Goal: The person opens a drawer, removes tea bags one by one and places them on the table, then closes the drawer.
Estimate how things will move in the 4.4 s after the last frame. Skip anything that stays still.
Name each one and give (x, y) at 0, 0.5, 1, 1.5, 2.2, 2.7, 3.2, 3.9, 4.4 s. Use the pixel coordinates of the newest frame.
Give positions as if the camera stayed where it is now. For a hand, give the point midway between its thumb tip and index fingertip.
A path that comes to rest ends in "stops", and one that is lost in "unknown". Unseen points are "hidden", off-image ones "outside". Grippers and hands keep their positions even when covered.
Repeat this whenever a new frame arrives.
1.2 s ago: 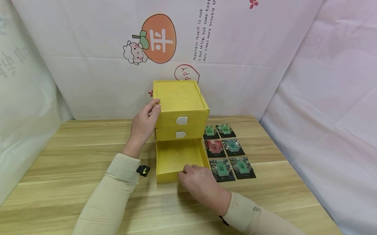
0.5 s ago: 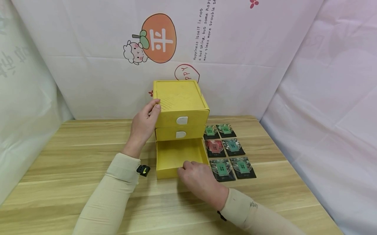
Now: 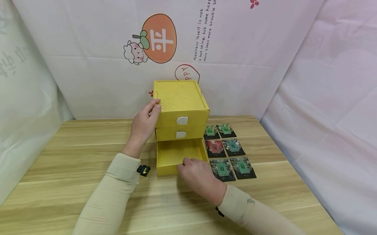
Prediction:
yellow drawer: (178, 158) (178, 157) (177, 155) (176, 153) (175, 151) (174, 150) (174, 149) (173, 148) (172, 146)
right hand: (188, 168) (186, 166) (188, 163) (188, 160) (186, 154) (185, 152) (185, 149) (185, 147) (184, 146)

